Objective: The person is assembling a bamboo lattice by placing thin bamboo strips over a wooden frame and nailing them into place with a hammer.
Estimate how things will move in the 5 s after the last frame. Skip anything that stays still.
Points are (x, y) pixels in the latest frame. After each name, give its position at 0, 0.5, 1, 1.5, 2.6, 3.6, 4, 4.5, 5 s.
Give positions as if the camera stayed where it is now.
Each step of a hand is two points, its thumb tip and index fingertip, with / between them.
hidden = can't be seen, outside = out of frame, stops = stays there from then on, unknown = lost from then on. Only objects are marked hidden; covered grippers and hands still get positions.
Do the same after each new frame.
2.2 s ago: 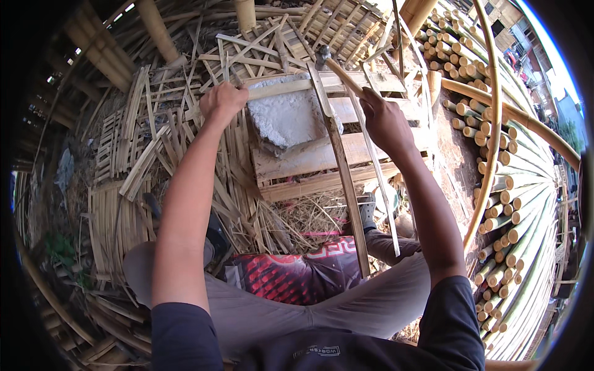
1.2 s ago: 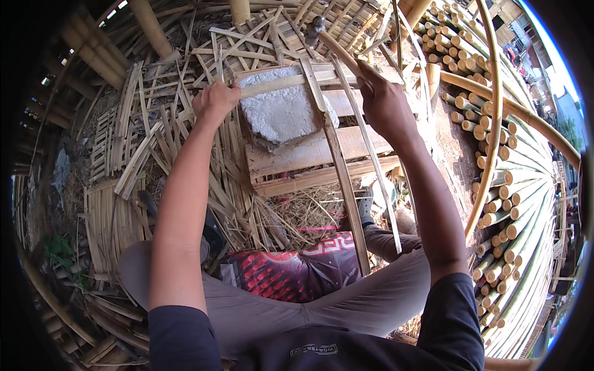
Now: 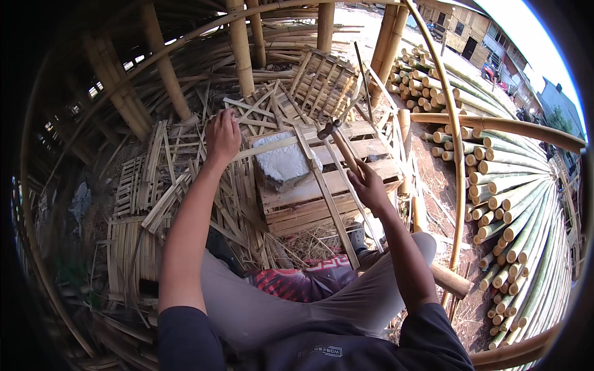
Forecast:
hammer with wooden handle: (344, 152) (433, 193) (425, 197) (434, 200) (427, 212) (413, 200) (413, 209) (403, 207) (403, 205)
long flat bamboo strip: hidden hidden hidden hidden hidden (186, 212) (168, 182) (217, 174) (249, 168)
left hand: (232, 117)/(231, 114) (200, 276)/(200, 272) (204, 314)/(199, 295) (215, 307)/(209, 293) (229, 236)/(225, 242) (212, 225)/(207, 229) (190, 214)/(196, 212) (221, 228)/(231, 223) (241, 201)/(255, 201)
right hand: (349, 173)/(356, 158) (445, 199)/(430, 189) (441, 201)/(422, 196) (451, 204)/(432, 193) (446, 207)/(434, 207) (433, 199)/(420, 198) (425, 198)/(415, 198) (407, 199)/(400, 201) (401, 209)/(400, 209)

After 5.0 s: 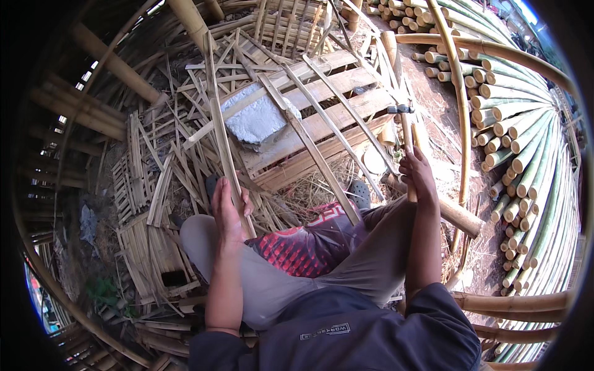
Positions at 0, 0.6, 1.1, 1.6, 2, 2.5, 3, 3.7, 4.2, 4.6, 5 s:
hammer with wooden handle: (408, 147) (291, 218) (298, 248) stops
long flat bamboo strip: (222, 139) (179, 176) (216, 163) (272, 162) (282, 160) stops
left hand: (222, 178)/(238, 172) (185, 204)/(200, 194) (220, 203)/(231, 212) (284, 211)/(293, 212) (273, 184)/(261, 174) (255, 96)/(240, 80) (255, 101)/(237, 85) stops
right hand: (407, 149)/(406, 150) (307, 234)/(310, 231) (308, 251)/(303, 238) (280, 190)/(282, 162) (292, 188)/(291, 154) stops

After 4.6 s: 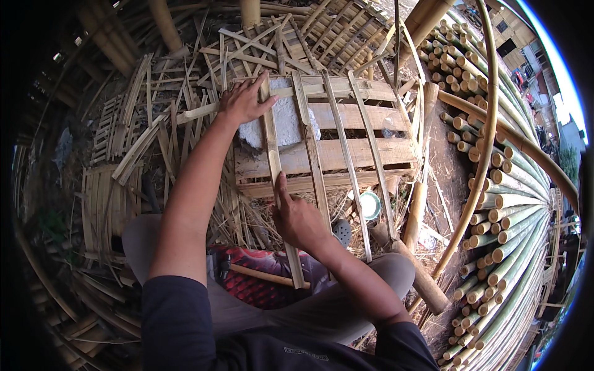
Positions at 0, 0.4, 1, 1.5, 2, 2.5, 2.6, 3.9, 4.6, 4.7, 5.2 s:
right hand: (274, 211)/(286, 172) (277, 214)/(292, 173) (284, 212)/(299, 171) (322, 189)/(334, 157) (404, 118)/(403, 126) (382, 134)/(388, 135) (382, 134)/(389, 136) (385, 125)/(389, 131) (399, 128)/(399, 127) (399, 127)/(400, 125) (405, 126)/(405, 123)

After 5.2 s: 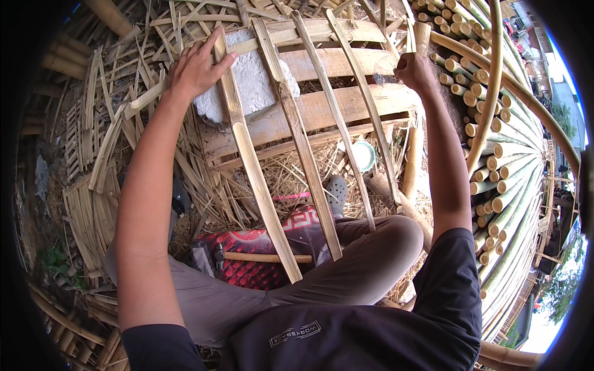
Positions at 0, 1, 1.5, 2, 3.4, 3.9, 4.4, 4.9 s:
long flat bamboo strip: (248, 153) (248, 153) (248, 153) (248, 153) (261, 148) (263, 145) (263, 143) (267, 146)
small metal nail: hidden hidden (397, 65) (400, 60) (258, 38) (230, 41) (226, 44) (225, 42)
right hand: (400, 70)/(399, 67) (397, 68)/(396, 64) (396, 67)/(395, 65) (401, 64)/(401, 60) (263, 35)/(266, 32) (234, 45)/(237, 40) (233, 46)/(233, 43) (230, 43)/(232, 40)

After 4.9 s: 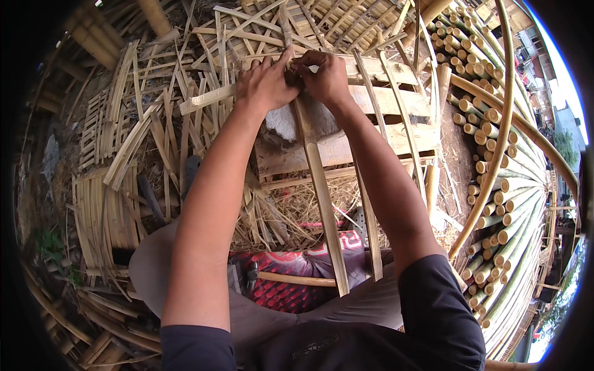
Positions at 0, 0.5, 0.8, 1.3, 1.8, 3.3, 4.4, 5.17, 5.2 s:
long flat bamboo strip: (316, 171) (317, 168) (314, 170) (314, 172) (314, 171) (312, 169) (324, 175) (328, 173) (329, 173)
left hand: (289, 86)/(289, 47) (288, 87)/(289, 46) (288, 81)/(289, 40) (291, 69)/(293, 56) (289, 67)/(291, 62) (296, 68)/(289, 68) (298, 65)/(291, 63) (293, 61)/(287, 60) (293, 61)/(287, 60)
right hand: (297, 65)/(298, 63) (298, 67)/(298, 64) (299, 68)/(297, 63) (298, 66)/(295, 60) (302, 66)/(298, 60) (325, 195)/(338, 149) (336, 255)/(365, 200) (305, 301)/(298, 282) (305, 300)/(298, 282)

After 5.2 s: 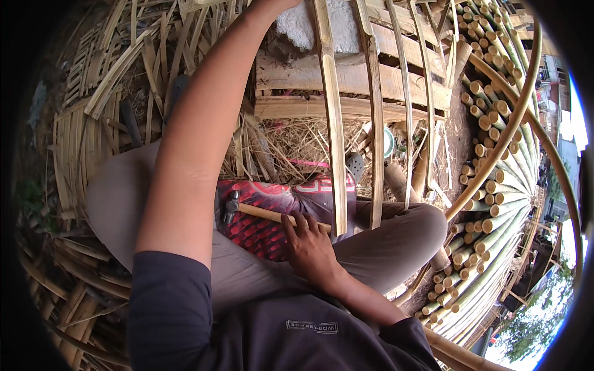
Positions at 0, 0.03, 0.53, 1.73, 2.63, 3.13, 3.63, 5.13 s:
hammer with wooden handle: (276, 217) (276, 217) (276, 217) (276, 217) (276, 217) (268, 216) (273, 228) outside
long flat bamboo strip: (333, 102) (334, 103) (326, 95) (321, 87) (317, 97) (318, 97) (322, 93) (325, 95)
right hand: (288, 245)/(283, 221) (288, 243)/(283, 221) (323, 215)/(345, 173) (317, 212)/(339, 173) (323, 219)/(367, 194) (268, 223)/(271, 199) (274, 239)/(275, 218) (396, 1)/(397, 11)

